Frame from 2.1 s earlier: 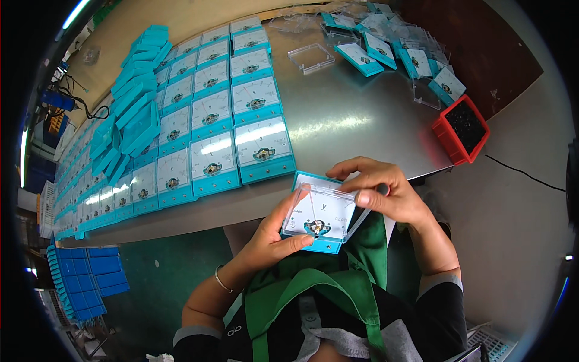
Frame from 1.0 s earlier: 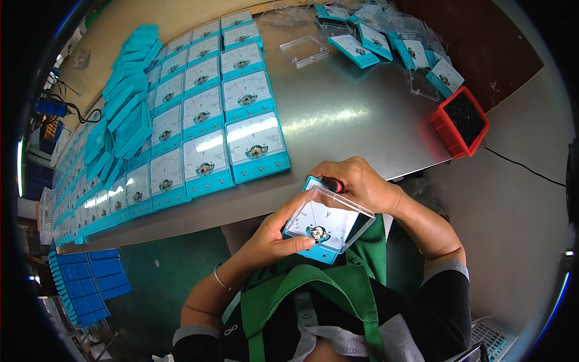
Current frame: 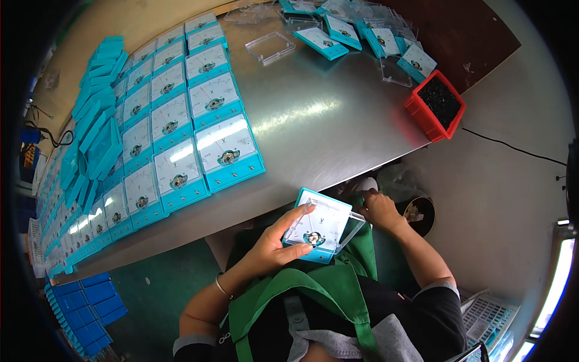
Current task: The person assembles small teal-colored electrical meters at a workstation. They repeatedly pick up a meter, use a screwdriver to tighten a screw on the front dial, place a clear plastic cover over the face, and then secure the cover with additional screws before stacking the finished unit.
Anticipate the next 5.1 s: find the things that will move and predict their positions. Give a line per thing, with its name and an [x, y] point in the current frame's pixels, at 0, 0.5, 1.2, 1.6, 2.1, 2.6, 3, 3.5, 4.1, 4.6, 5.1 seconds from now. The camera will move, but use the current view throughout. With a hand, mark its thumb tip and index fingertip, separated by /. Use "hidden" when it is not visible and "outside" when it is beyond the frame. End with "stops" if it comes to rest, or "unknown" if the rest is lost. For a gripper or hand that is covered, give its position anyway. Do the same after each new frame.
teal voltmeter with white dial: [317, 227] [327, 230] [321, 233] [318, 242] [318, 247] [318, 249] [318, 250] [320, 244] [317, 248] stops
clear plastic meter cover: [325, 226] [332, 231] [324, 227] [325, 235] [325, 238] stops
red-handled screwdriver: hidden hidden [354, 202] [335, 210] [327, 213] [323, 215] [337, 206] [351, 195] [337, 215] hidden hidden
left hand: [307, 249]/[307, 204] [320, 249]/[318, 206] [313, 247]/[312, 209] [316, 253]/[315, 214] [316, 255]/[313, 218] stops
right hand: [358, 212]/[365, 204] [356, 207]/[361, 202] [343, 209]/[339, 209] [324, 235]/[320, 217] [314, 231]/[311, 212] [316, 237]/[309, 217] [314, 238]/[309, 217] [337, 202]/[337, 197] [321, 232]/[324, 221] [317, 236]/[318, 233] [318, 234]/[321, 233]

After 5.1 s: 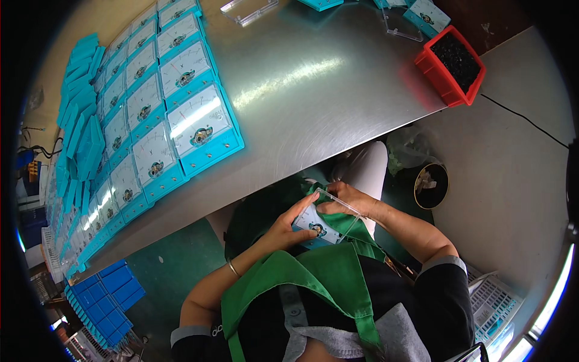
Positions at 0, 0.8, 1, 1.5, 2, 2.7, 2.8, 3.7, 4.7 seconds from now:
teal voltmeter with white dial: [316, 227] [317, 226] [318, 225] [321, 222] [325, 218] [271, 170] [275, 173] [273, 168] [298, 172]
clear plastic meter cover: [327, 216] [327, 217] [327, 216] [327, 215] [327, 214] [270, 160] [274, 162] [272, 158] [297, 161]
right hand: [318, 208]/[323, 205] [319, 210]/[322, 203] [319, 210]/[322, 203] [325, 192]/[333, 207] [396, 150]/[402, 144] [324, 164]/[310, 174] [316, 158]/[303, 164] [348, 139]/[338, 139] [310, 201]/[307, 184]

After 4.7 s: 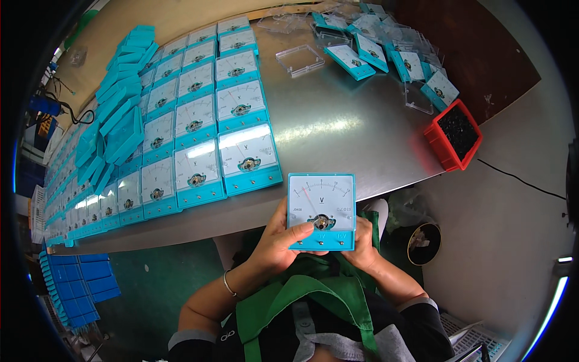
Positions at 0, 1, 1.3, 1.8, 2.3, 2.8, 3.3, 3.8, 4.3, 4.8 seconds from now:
teal voltmeter with white dial: [321, 212] [326, 213] [324, 213] [298, 213] [156, 223] [205, 248] [289, 230] [285, 218] [282, 221] [307, 217]
clear plastic meter cover: [321, 203] [325, 204] [323, 204] [297, 205] [146, 228] [190, 247] [273, 224] [270, 211] [267, 214] [296, 211]
red-handled screwdriver: hidden hidden hidden hidden [190, 228] [161, 143] [378, 173] [369, 188] [358, 205] [345, 225]
teal plastic back housing: [125, 136] [125, 136] [125, 136] [125, 136] [125, 136] [135, 130] [350, 145] [318, 199] [308, 207] [319, 212]
left hand: [310, 226]/[311, 195] [316, 231]/[311, 194] [314, 230]/[309, 196] [287, 236]/[267, 190] [166, 247]/[138, 199] [212, 286]/[188, 215] [290, 258]/[285, 182] [298, 236]/[269, 166] [294, 241]/[268, 170] [323, 251]/[299, 173]
right hand: [324, 238]/[325, 223] [325, 236]/[333, 223] [322, 238]/[330, 223] [325, 231]/[324, 227] [179, 247]/[175, 230] [159, 147]/[154, 140] [356, 180]/[361, 151] [341, 210]/[316, 177] [325, 228]/[311, 179] [328, 258]/[321, 192]

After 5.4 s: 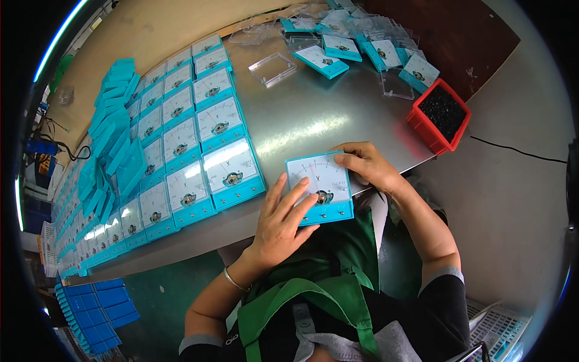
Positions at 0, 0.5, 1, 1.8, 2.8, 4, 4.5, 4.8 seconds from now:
teal voltmeter with white dial: [319, 187] [318, 176] [317, 176] [317, 174] [316, 176] [317, 187] [316, 189] [318, 184]
clear plastic meter cover: [318, 179] [317, 168] [316, 169] [316, 167] [315, 168] [315, 180] [315, 181] [317, 176]
red-handled screwdriver: [336, 198] [341, 166] [340, 150] [347, 169] [339, 158] hidden hidden [366, 191]
teal plastic back housing: [321, 192] [318, 180] [316, 180] [316, 179] [316, 179] [317, 191] [316, 193] [318, 188]
left hand: [316, 229]/[312, 191] [310, 215]/[313, 184] [311, 213]/[314, 186] [311, 212]/[314, 185] [311, 214]/[313, 187] [309, 223]/[310, 199] [307, 225]/[307, 204] [309, 222]/[312, 198]
right hand: [335, 164]/[332, 148] [356, 139]/[343, 130] [341, 144]/[336, 134] [325, 174]/[349, 156] [327, 168]/[332, 148] [340, 200]/[334, 212] [342, 202]/[337, 214] [354, 192]/[360, 194]

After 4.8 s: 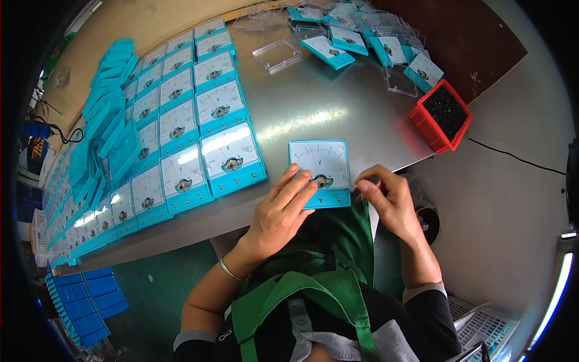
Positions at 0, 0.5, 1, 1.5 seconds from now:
red-handled screwdriver: [369, 184] [368, 158] [359, 159] [357, 205]
right hand: [358, 183]/[363, 187] [360, 144]/[360, 136] [333, 150]/[341, 145] [337, 208]/[337, 207]

